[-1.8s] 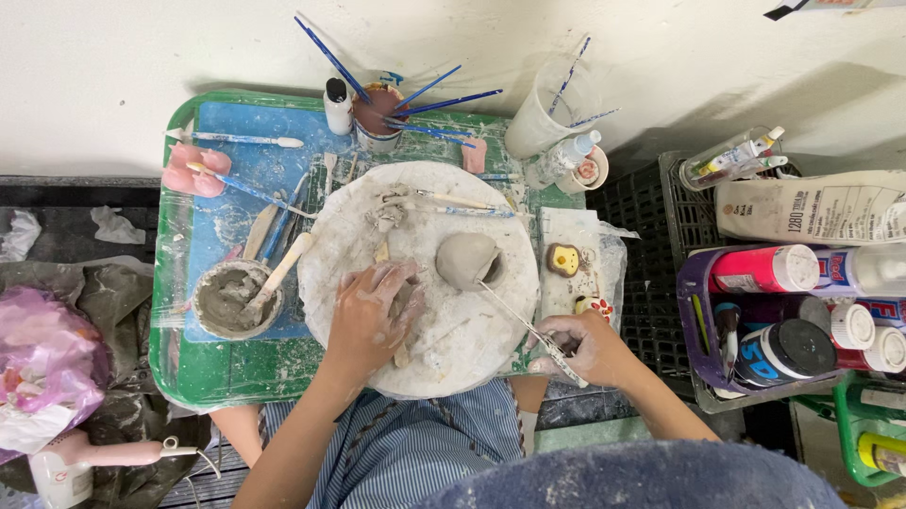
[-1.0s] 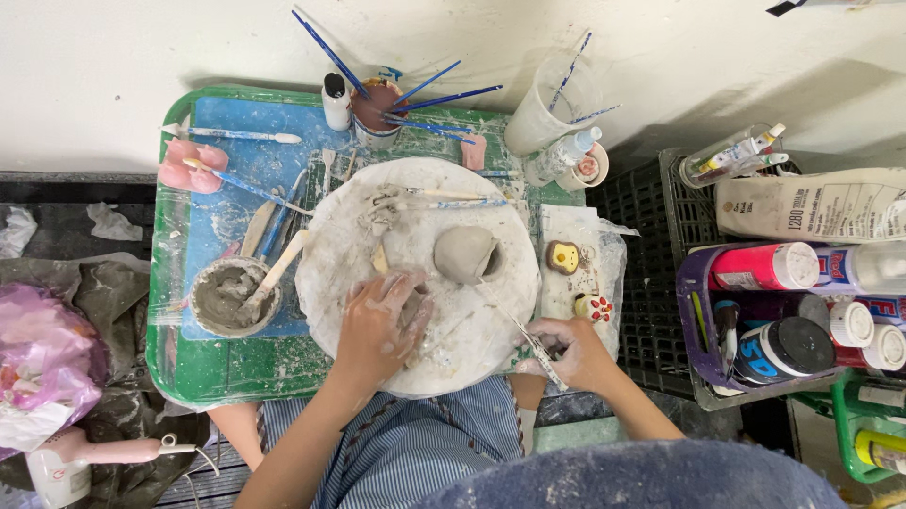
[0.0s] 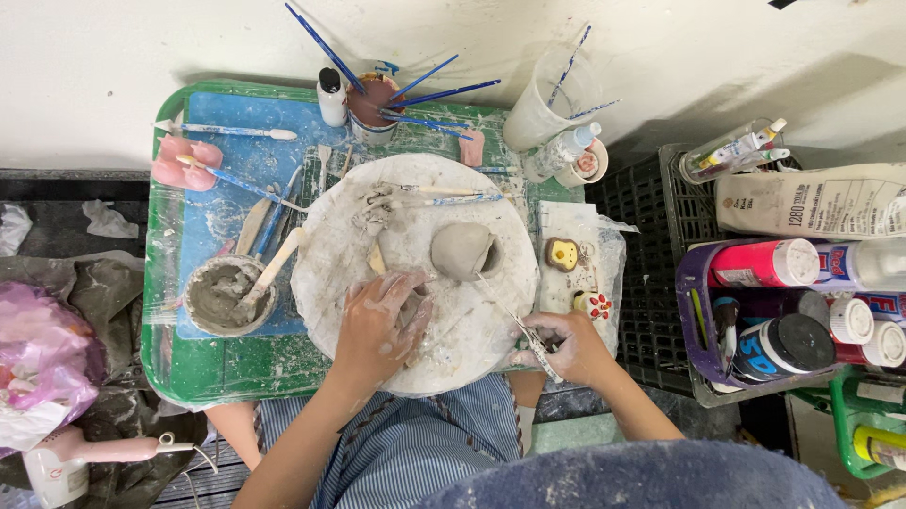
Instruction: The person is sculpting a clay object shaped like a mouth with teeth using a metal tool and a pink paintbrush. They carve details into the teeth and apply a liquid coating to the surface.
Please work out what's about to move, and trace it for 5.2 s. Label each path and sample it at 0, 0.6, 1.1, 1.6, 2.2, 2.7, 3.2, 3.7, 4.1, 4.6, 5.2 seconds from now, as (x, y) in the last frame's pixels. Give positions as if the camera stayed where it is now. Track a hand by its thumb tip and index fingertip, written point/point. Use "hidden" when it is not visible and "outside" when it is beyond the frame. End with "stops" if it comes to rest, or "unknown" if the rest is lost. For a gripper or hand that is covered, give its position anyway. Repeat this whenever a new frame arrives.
clay-covered metal scissors: (525, 332) (527, 331) (551, 325) (554, 315) (552, 310) (555, 307) (566, 320) (561, 313) (551, 321) (561, 323) (560, 312)
right hand: (514, 365)/(517, 335) (518, 364)/(521, 335) (551, 369)/(559, 325) (554, 356)/(560, 313) (558, 348)/(558, 309) (567, 341)/(559, 302) (568, 367)/(569, 321) (563, 355)/(567, 312) (543, 356)/(549, 320) (561, 361)/(564, 326) (563, 349)/(564, 314)

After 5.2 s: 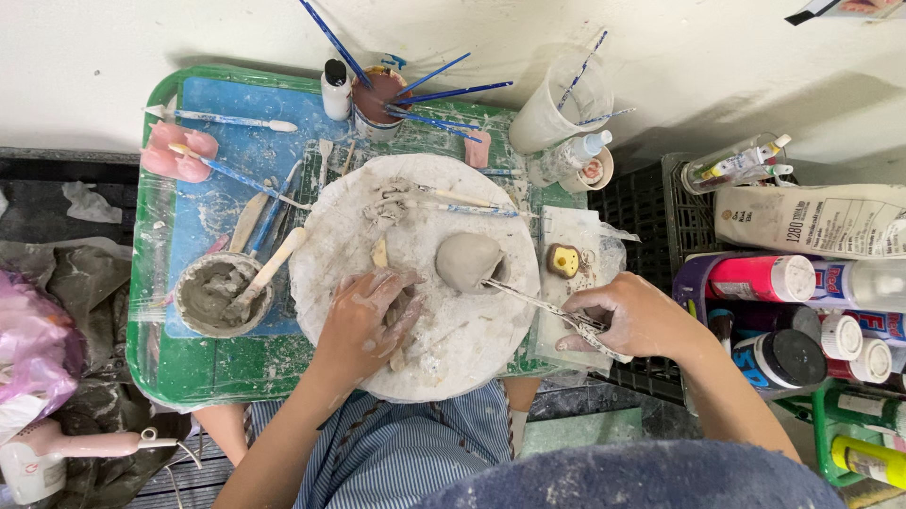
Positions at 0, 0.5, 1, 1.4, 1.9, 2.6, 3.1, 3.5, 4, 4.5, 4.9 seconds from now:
clay-covered metal scissors: (565, 315) (563, 316) (561, 323) (557, 328) (554, 328) (556, 331) (562, 330) (569, 337) (477, 372) (349, 334) (361, 356)
left hand: (416, 308)/(415, 280) (416, 308)/(414, 278) (416, 310)/(416, 278) (416, 309)/(415, 277) (416, 310)/(415, 278) (416, 310)/(413, 277) (415, 317)/(415, 281) (418, 309)/(417, 279) (458, 385)/(453, 349) (315, 314)/(331, 305) (355, 316)/(336, 312)
right hand: (566, 353)/(568, 317) (566, 356)/(571, 320) (559, 360)/(563, 325) (555, 369)/(557, 332) (550, 365)/(555, 337) (559, 373)/(561, 338) (562, 375)/(565, 339) (560, 376)/(563, 333) (481, 392)/(497, 352) (461, 335)/(459, 319) (502, 318)/(490, 306)

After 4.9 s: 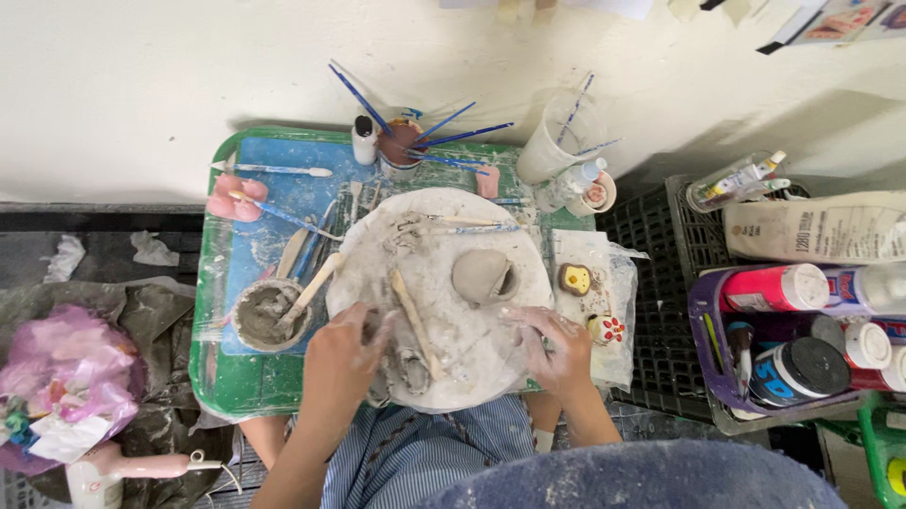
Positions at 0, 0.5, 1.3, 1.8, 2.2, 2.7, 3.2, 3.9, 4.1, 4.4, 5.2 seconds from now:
clay-covered metal scissors: (395, 346) (436, 366) stops
pink-handled sculpting brush: hidden hidden hidden (222, 274) (210, 265) (576, 319) (573, 302) (569, 298) (569, 297) (567, 297) (585, 307)
round white pottery turntable: (440, 298) (440, 298) (440, 298) (440, 298) (440, 298) (440, 298) (460, 287) stops
left hand: (390, 320)/(373, 316) (310, 351)/(303, 338) (322, 249)/(311, 234) (221, 268)/(213, 272) (204, 293)/(201, 287) (484, 329)/(470, 305) (507, 305)/(493, 236) (497, 300)/(488, 240) (498, 298)/(490, 241) (503, 299)/(495, 238) (500, 306)/(496, 243)
right hand: (522, 330)/(511, 317) (492, 343)/(492, 334) (487, 338)/(488, 325) (484, 338)/(484, 327) (481, 352)/(474, 338) (547, 315)/(544, 310) (551, 301)/(553, 295) (546, 300)/(547, 294) (546, 300)/(546, 292) (550, 299)/(549, 289) (569, 307)/(569, 299)

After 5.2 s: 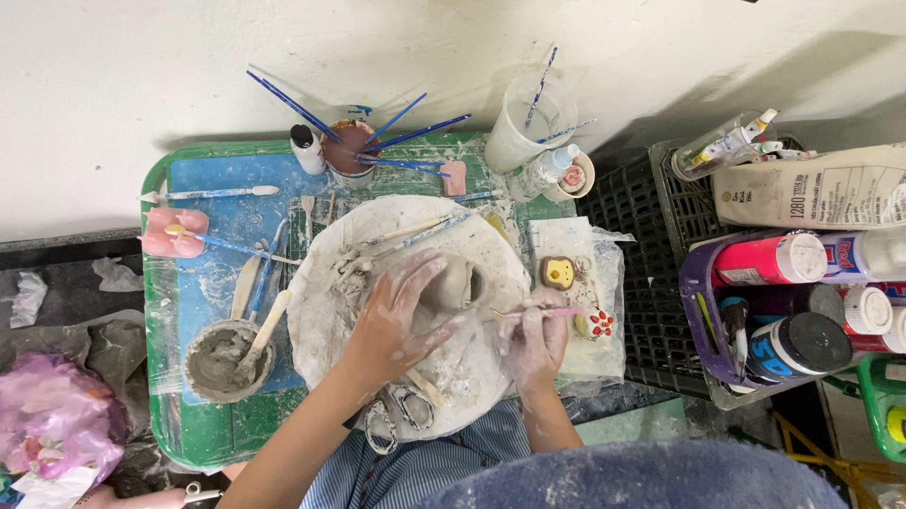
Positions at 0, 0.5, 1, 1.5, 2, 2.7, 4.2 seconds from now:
pink-handled sculpting brush: (542, 312) (496, 351) (508, 343) (507, 336) (501, 335) (503, 330) (521, 296)
left hand: (452, 328)/(435, 263) (425, 379)/(423, 357) (445, 331)/(429, 265) (450, 326)/(441, 265) (447, 327)/(438, 266) (450, 326)/(438, 266) (443, 334)/(440, 268)
right hand: (528, 312)/(527, 302) (483, 356)/(480, 347) (492, 338)/(500, 327) (494, 333)/(499, 326) (497, 337)/(499, 328) (498, 335)/(498, 327) (513, 292)/(510, 279)

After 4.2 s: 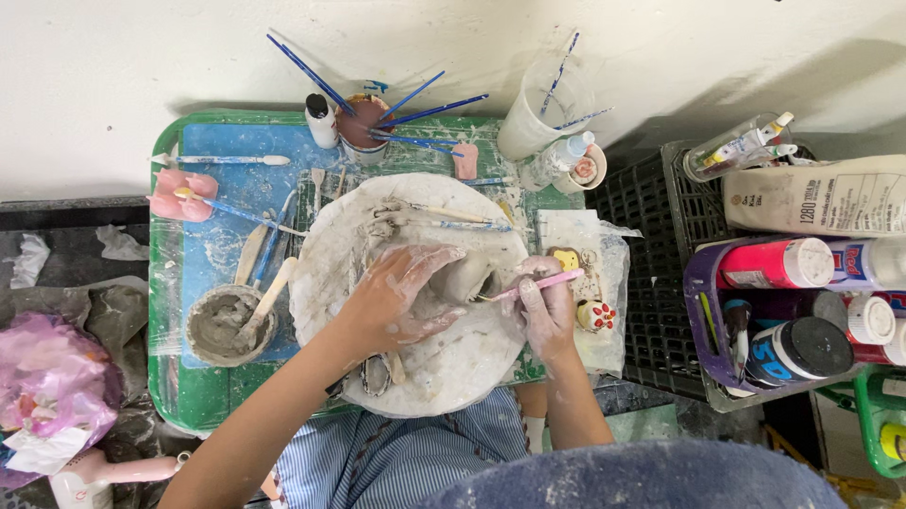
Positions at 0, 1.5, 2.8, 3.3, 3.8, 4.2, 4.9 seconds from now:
pink-handled sculpting brush: (534, 286) (520, 340) (522, 344) (520, 344) (520, 345) (519, 342) (509, 338)
left hand: (455, 318)/(457, 250) (433, 361)/(417, 321) (426, 353)/(411, 313) stops
right hand: (527, 281)/(524, 268) (508, 332)/(509, 333) (498, 332)/(519, 333) (492, 330)/(513, 333) (494, 334)/(518, 334) (502, 332)/(514, 332) (471, 313)/(501, 314)

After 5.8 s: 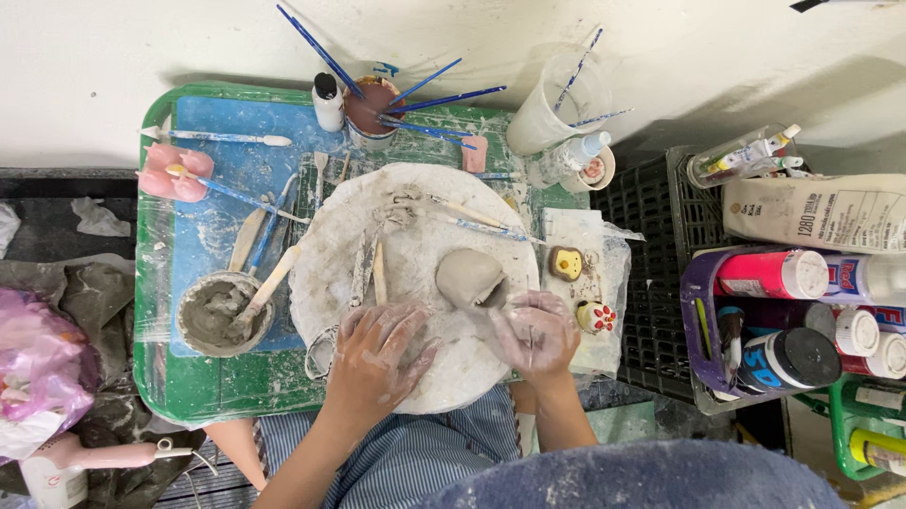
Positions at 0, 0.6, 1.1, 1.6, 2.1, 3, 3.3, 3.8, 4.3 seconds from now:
pink-handled sculpting brush: (532, 334) (516, 314) (558, 336) (534, 357) (549, 344) (533, 339) (531, 332) stops
left hand: (433, 348)/(423, 309) (432, 353)/(425, 311) (433, 347)/(424, 310) (429, 350)/(419, 311) (428, 349)/(420, 311) (445, 353)/(434, 311) (455, 361)/(436, 321) stops
right hand: (489, 308)/(519, 307) (476, 309)/(511, 299) (540, 331)/(542, 319) (507, 339)/(525, 341) (532, 333)/(550, 328) (508, 329)/(530, 322) (504, 322)/(526, 317) (501, 316)/(521, 310) (504, 322)/(524, 318)

